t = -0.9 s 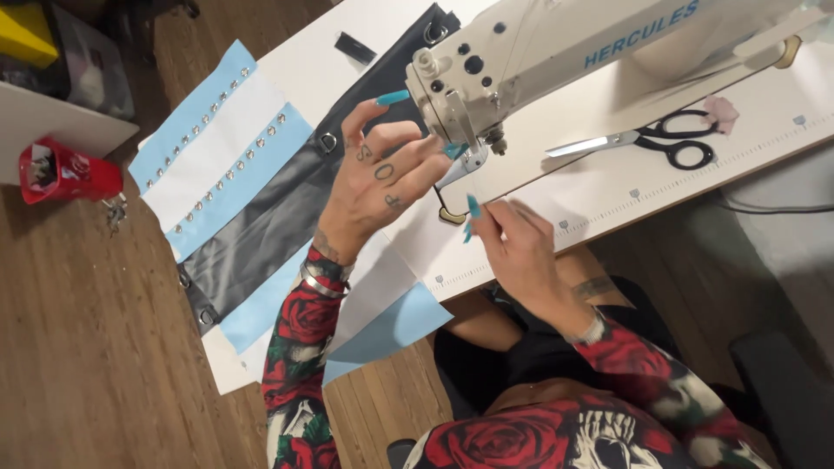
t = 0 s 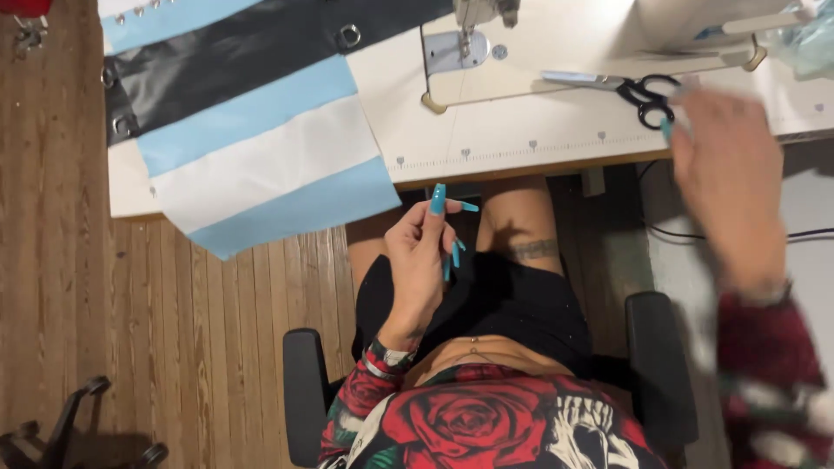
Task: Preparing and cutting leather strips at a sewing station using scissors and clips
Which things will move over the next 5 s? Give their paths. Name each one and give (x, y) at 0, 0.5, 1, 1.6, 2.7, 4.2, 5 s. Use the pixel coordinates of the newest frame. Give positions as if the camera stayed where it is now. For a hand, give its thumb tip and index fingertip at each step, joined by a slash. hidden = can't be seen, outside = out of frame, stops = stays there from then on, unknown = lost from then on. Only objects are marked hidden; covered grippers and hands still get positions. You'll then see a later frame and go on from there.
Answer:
black-handled scissors: (620, 86) (622, 89) (644, 119) (504, 249) (507, 168) (616, 69) (616, 69)
thin sewing thread: (451, 137) (450, 153) (463, 149) (466, 148) (469, 125) (481, 105) (480, 85)
left hand: (438, 202)/(463, 208) (431, 235)/(453, 240) (431, 244)/(449, 242) (431, 258)/(447, 252) (421, 278)/(422, 258) (396, 238)/(407, 215) (380, 58)/(395, 47)
right hand: (684, 132)/(678, 102) (660, 122)/(677, 91) (661, 162)/(692, 134) (538, 285)/(550, 246) (535, 209)/(568, 170) (484, 55)/(486, 57) (497, 97)/(478, 131)

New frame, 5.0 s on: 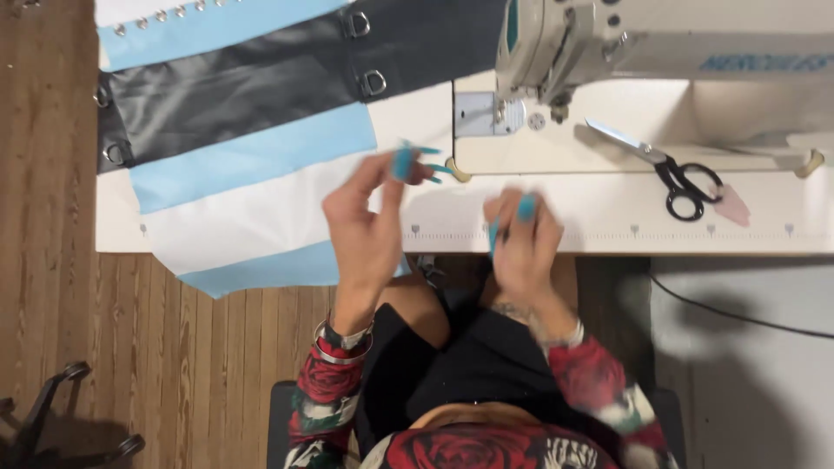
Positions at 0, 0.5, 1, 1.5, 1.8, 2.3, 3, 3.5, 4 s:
thin sewing thread: (508, 163) (517, 165) (528, 112) (505, 161) (528, 188) (502, 193) (524, 189) (533, 184) (510, 134)
left hand: (405, 162)/(423, 151) (477, 140)/(485, 153) (516, 132)/(494, 115) (489, 160)/(509, 157) (501, 208)/(528, 193) (508, 286)/(517, 278) (425, 208)/(434, 202) (402, 235)/(412, 227) (370, 238)/(366, 217)
right hand: (531, 202)/(503, 230) (546, 182)/(549, 173) (561, 106)/(562, 107) (526, 177)/(532, 188) (547, 225)/(560, 235) (595, 227)/(562, 197) (526, 274)/(522, 278) (558, 296)/(545, 301) (537, 173)/(544, 181)

